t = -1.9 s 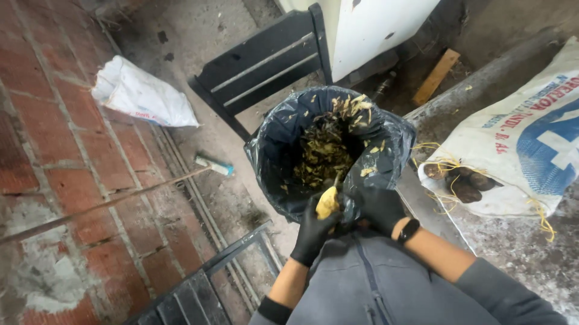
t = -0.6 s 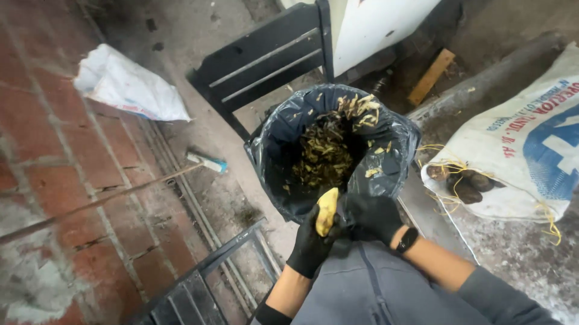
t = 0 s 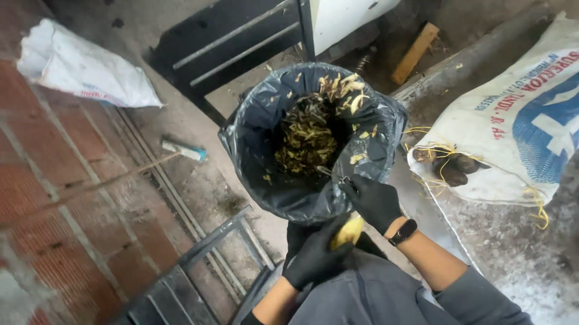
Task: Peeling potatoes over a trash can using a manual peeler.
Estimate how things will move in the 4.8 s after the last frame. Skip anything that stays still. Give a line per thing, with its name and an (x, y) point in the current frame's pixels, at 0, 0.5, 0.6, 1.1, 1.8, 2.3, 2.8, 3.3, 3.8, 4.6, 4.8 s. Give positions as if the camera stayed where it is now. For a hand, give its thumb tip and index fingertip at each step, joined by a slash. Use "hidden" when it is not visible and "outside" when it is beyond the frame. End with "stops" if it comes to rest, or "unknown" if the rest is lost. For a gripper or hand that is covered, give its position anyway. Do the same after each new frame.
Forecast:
metal hand peeler: (337, 178) (457, 204) (480, 209) (462, 226) (463, 226) (464, 225) (464, 222) (424, 227) (341, 183) (300, 173) hidden
oblong potato: hidden hidden hidden hidden hidden hidden hidden (387, 204) (322, 162) (291, 159) (311, 170)
left hand: (348, 242)/(343, 215) (374, 237)/(369, 227) (390, 229)/(385, 217) (436, 177)/(439, 167) (465, 159)/(469, 151) (466, 163)/(466, 160) (443, 159)/(439, 159) (382, 191)/(388, 190) (309, 147)/(327, 142) (281, 153)/(292, 143) (298, 160)/(306, 152)
right hand: (345, 187)/(351, 186) (451, 213)/(449, 210) (481, 216)/(479, 217) (463, 228)/(465, 227) (462, 229)/(462, 225) (465, 227)/(466, 222) (464, 225)/(465, 226) (424, 238)/(418, 241) (347, 185)/(347, 176) (305, 179)/(310, 175) (321, 157)/(325, 159)

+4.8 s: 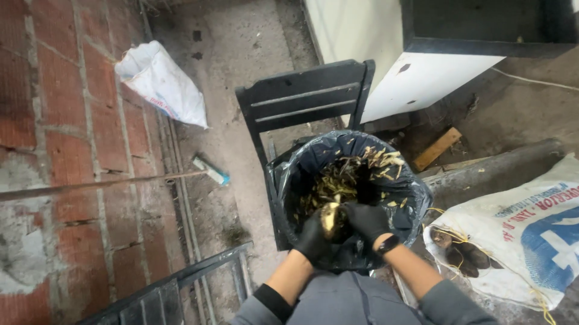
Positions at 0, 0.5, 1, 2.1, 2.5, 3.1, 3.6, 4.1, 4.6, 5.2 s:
metal hand peeler: hidden hidden hidden (350, 237) (350, 234) (351, 231) (352, 228) (354, 227) (356, 226) (348, 241)
oblong potato: (331, 219) (337, 223) (332, 228) (332, 234) (333, 236) (330, 234) (335, 243) (333, 241) (335, 235) (334, 232)
left hand: (322, 207)/(331, 201) (333, 216)/(342, 214) (326, 213)/(338, 210) (324, 223)/(336, 223) (324, 225)/(335, 225) (324, 224)/(335, 223) (328, 227)/(338, 226) (329, 228)/(338, 226) (330, 220)/(344, 225) (324, 217)/(336, 216)
right hand: (345, 210)/(348, 212) (357, 215)/(356, 213) (352, 225)/(355, 225) (352, 248)/(357, 241) (353, 239)/(360, 237) (349, 252)/(357, 247) (358, 235)/(356, 232) (364, 237)/(357, 230) (360, 233)/(360, 227) (347, 256)/(359, 247)

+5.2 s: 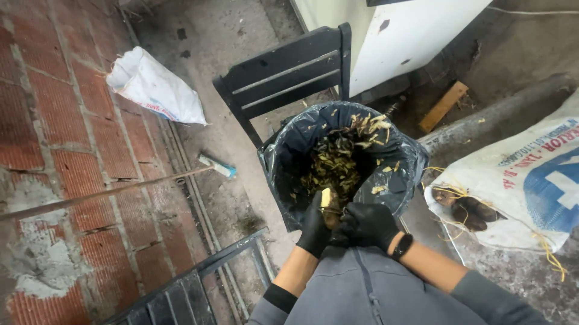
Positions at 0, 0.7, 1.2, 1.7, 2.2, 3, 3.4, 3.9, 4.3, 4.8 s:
metal hand peeler: (338, 212) (336, 207) (343, 201) (349, 196) (340, 213) (346, 203) (346, 203) (346, 203) (346, 203) (358, 199)
left hand: (317, 192)/(330, 190) (314, 197)/(329, 194) (315, 195)/(331, 191) (316, 198)/(332, 198) (320, 196)/(332, 194) (324, 196)/(333, 196) (321, 197)/(335, 193) (340, 218)/(331, 198) (333, 219)/(324, 201) (329, 218)/(325, 200)
right hand: (338, 226)/(350, 216) (344, 213)/(348, 207) (353, 208)/(352, 206) (357, 203)/(354, 200) (346, 215)/(348, 213) (351, 206)/(355, 203) (355, 205)/(357, 201) (356, 198)/(354, 195) (351, 209)/(353, 206) (358, 202)/(364, 202)

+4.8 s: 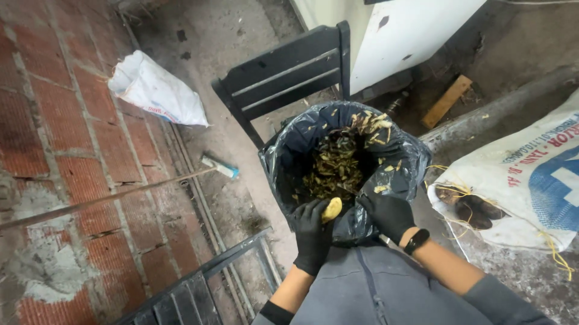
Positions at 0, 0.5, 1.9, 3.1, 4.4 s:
left hand: (331, 218)/(327, 200) (335, 220)/(328, 202) (341, 223)/(329, 207) (328, 213)/(333, 211) (318, 210)/(333, 210)
right hand: (361, 201)/(367, 201) (364, 200)/(369, 200) (363, 206)/(365, 205) (360, 200)/(366, 196) (352, 209)/(355, 207)

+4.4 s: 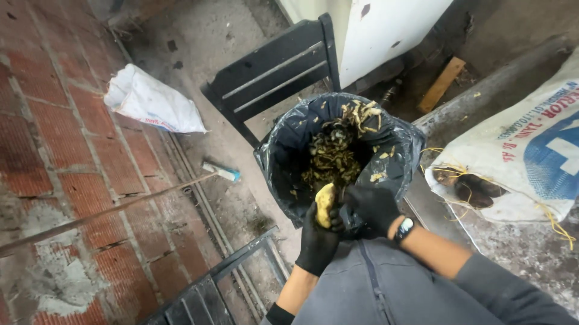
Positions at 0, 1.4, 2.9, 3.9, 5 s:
metal hand peeler: hidden (334, 208) (343, 196) (343, 194) (348, 195)
oblong potato: (324, 205) (328, 203) (329, 204) (327, 217) (329, 220)
left hand: (314, 203)/(329, 201) (314, 194)/(329, 187) (316, 195)/(329, 189) (319, 207)/(331, 201) (334, 221)/(327, 213)
right hand: (348, 198)/(351, 196) (340, 224)/(347, 213) (344, 202)/(352, 199) (344, 197)/(351, 197) (351, 197)/(354, 195)

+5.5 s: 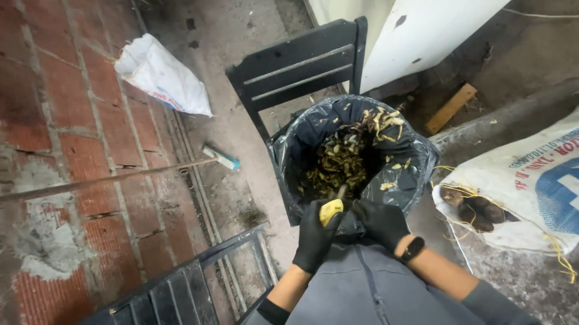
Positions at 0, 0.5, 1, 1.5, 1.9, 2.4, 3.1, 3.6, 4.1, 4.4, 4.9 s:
metal hand peeler: (351, 204) (348, 203) (352, 201) (355, 198) (348, 237) (369, 203) (359, 203) (401, 216) (404, 242) (433, 242) (489, 299)
oblong potato: (330, 213) (325, 207) (318, 202) (333, 216) (333, 220) (342, 219) (343, 219) hidden hidden hidden hidden
left hand: (342, 214)/(331, 203) (331, 209)/(323, 201) (310, 190)/(322, 185) (324, 205)/(335, 198) (323, 210)/(337, 202) (334, 212)/(344, 205) (333, 212)/(342, 205) (401, 257)/(392, 238) (402, 244)/(403, 239) (368, 205)/(369, 202) (483, 214)/(483, 212)
right hand: (357, 213)/(358, 209) (352, 210)/(353, 205) (337, 218)/(341, 217) (362, 204)/(357, 196) (355, 246)/(358, 230) (375, 213)/(370, 207) (360, 210)/(365, 208) (392, 242)/(400, 224) (406, 251)/(409, 247) (429, 246)/(432, 243) (494, 306)/(494, 307)

